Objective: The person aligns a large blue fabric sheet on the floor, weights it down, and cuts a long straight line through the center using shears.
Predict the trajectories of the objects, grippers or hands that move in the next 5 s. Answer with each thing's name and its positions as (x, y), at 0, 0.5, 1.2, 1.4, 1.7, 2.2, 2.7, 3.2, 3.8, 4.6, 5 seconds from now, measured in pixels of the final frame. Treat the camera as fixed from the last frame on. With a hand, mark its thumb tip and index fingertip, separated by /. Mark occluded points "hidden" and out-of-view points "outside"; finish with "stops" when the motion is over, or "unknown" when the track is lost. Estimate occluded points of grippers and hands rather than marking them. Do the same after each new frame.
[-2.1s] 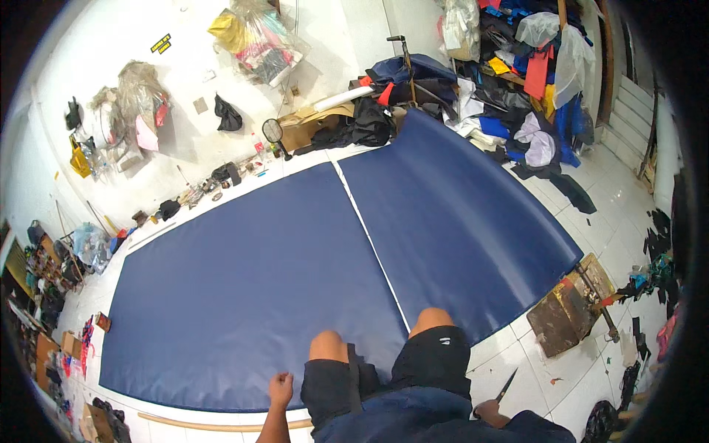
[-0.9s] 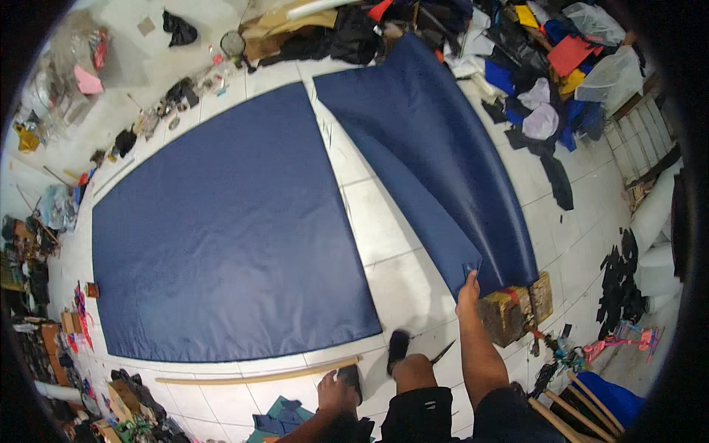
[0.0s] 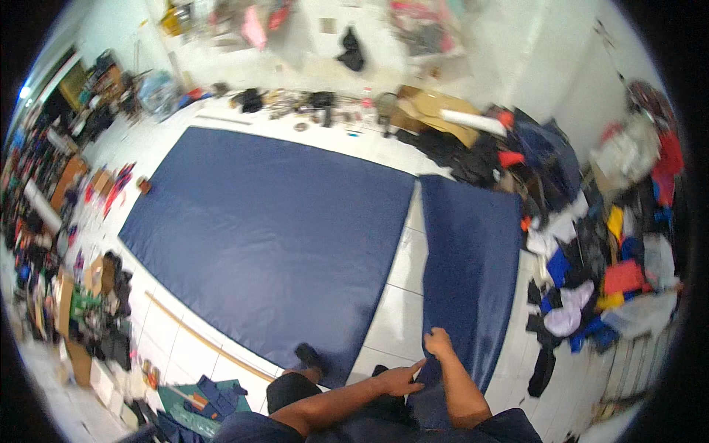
large blue fabric sheet on a roll: (471, 271) (446, 239) (346, 217) (317, 201) (271, 204) (184, 159) (137, 134) (109, 129) (106, 147) (137, 184) (137, 166)
left hand: (418, 383)/(420, 359) (202, 406)/(201, 411) (131, 285)/(134, 289) (136, 307)/(139, 315) (90, 268)/(91, 271) (110, 153)/(111, 152) (106, 170)/(107, 171) (127, 133)/(129, 132) (139, 147)/(143, 146) (166, 168)/(166, 169) (159, 156)/(159, 153)
right hand: (422, 335)/(431, 333) (426, 350)/(429, 356) (307, 303)/(310, 308) (276, 272)/(280, 277) (234, 262)/(238, 267) (163, 203)/(165, 208) (129, 182)/(131, 185) (109, 175)/(110, 177) (100, 189)/(101, 189) (120, 220)/(121, 221) (120, 220)/(118, 221)

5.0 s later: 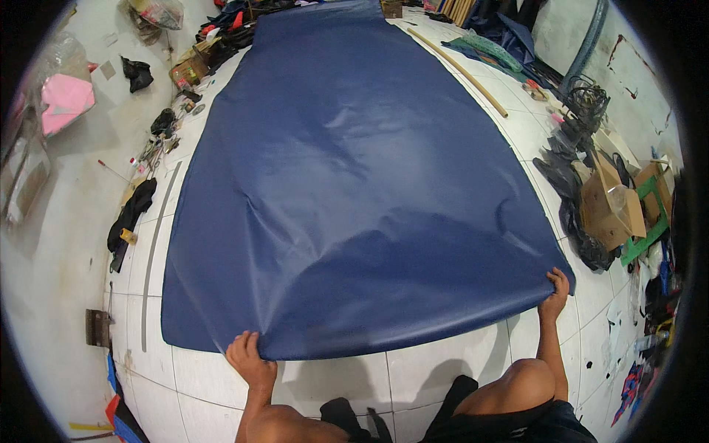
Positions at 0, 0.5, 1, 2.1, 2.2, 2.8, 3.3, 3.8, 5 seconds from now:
large blue fabric sheet on a roll: (349, 166) (362, 160) (380, 151) (360, 170) (365, 169) (393, 205) (422, 203) (435, 202) (386, 245)
red concrete-filled can weight: (405, 314) (405, 314) (405, 314) (405, 320) (412, 325) (416, 387) (419, 393) stops
left hand: (260, 349)/(248, 333) (222, 327)/(219, 329) (187, 304)/(176, 307) (280, 310)/(285, 319) (279, 311)/(284, 321) (287, 328)/(281, 341) (282, 338)/(275, 347) (293, 343)/(286, 354) (296, 343)/(293, 360)
right hand: (541, 284)/(546, 275) (543, 292)/(543, 273) (516, 287)/(514, 276) (412, 325)/(414, 306) (415, 343)/(414, 325) (414, 392)/(413, 371) (533, 280)/(545, 271) (538, 287)/(549, 281) (462, 335)/(460, 321)

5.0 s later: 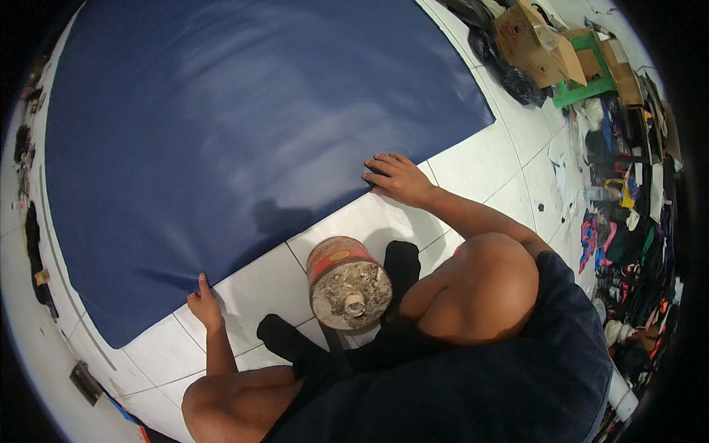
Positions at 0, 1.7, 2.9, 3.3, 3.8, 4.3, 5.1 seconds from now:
large blue fabric sheet on a roll: (238, 116) (152, 167) (158, 6) stops
red concrete-filled can weight: (348, 286) (348, 286) (339, 264) (306, 175) (304, 168) stops
left hand: (200, 275)/(208, 295) (131, 337)/(139, 343) (216, 284)/(205, 268) (224, 285)/(212, 269) (239, 285)/(224, 264) (262, 403)/(242, 382) unknown
right hand: (376, 191)/(367, 175) (392, 188)/(381, 169) (347, 284)/(340, 258) (312, 193)/(323, 171) (370, 208)/(364, 178) (605, 165)/(599, 176) outside

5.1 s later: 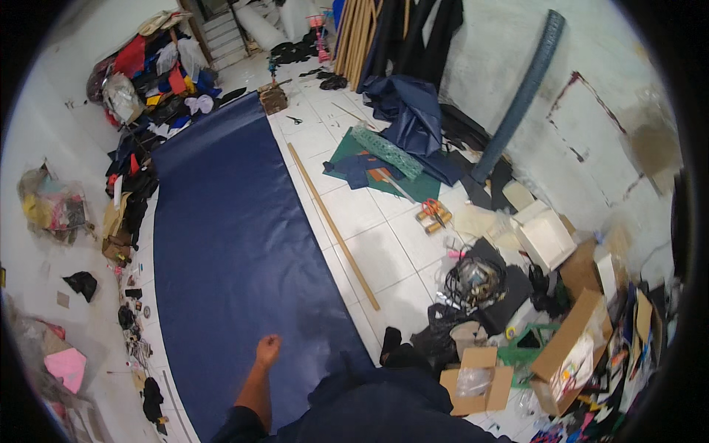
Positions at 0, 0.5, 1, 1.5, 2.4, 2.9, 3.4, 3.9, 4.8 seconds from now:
long tan cardboard tube: (330, 225) (330, 225) (330, 225) (330, 225) (330, 225) (332, 214) (310, 217) (257, 229) (232, 154)
left hand: (286, 339)/(282, 340) (308, 327)/(308, 332) (298, 156)/(296, 162) (305, 192)/(308, 202) (311, 86)/(313, 89) (286, 148)/(285, 152) (302, 199)/(305, 205) (289, 201)/(292, 210) (297, 196)/(299, 204)
right hand: (431, 403)/(434, 405) (449, 200)/(452, 203) (432, 197)/(436, 202) (342, 92)/(345, 93) (295, 70)/(298, 77) (296, 149)/(290, 158) (287, 162)/(284, 167) (266, 181)/(259, 184) (261, 145)/(256, 144)

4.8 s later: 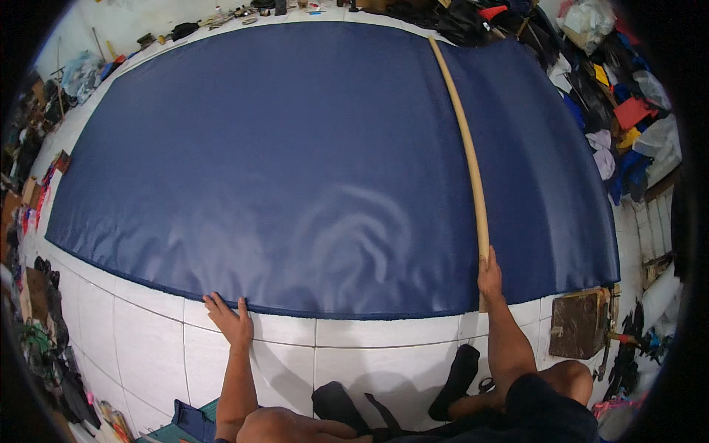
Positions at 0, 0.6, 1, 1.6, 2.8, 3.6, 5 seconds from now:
black metal shears: (486, 385) (486, 385) (486, 385) (486, 385) (462, 347) (447, 341) (458, 331)
long tan cardboard tube: (471, 161) (222, 204) (216, 326) (280, 349) stops
right hand: (483, 257)/(492, 245) (359, 281)/(351, 258) (342, 340)/(321, 325) (512, 332)/(522, 325) (464, 406)/(465, 413) (455, 408)/(455, 415) (453, 376)/(452, 386)

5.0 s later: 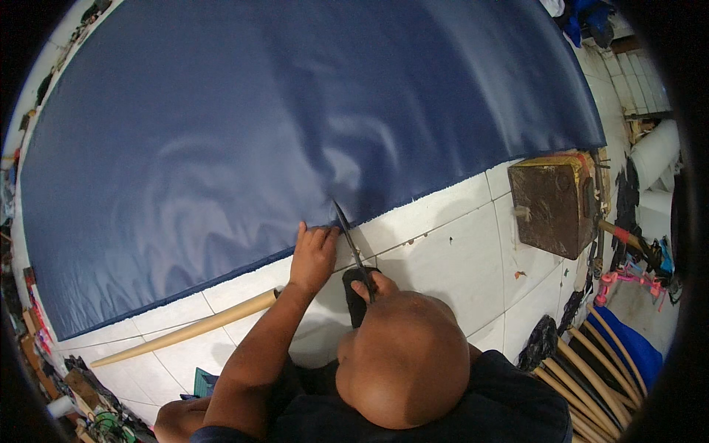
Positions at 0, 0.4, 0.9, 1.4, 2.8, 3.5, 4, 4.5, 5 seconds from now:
black metal shears: (354, 250) (343, 221) (320, 166) (295, 107) (265, 18) outside outside outside outside
left hand: (332, 247)/(335, 229) (331, 256)/(334, 231) (331, 259)/(334, 232) (338, 264)/(337, 235) (261, 65)/(238, 54) (266, 82)/(243, 71) (266, 74)/(243, 67) outside outside
right hand: (373, 303)/(380, 311) (340, 248)/(350, 258) (314, 188)/(330, 206) (287, 124)/(306, 148) (259, 34)/(270, 54) (245, 3)/(257, 14) outside outside outside

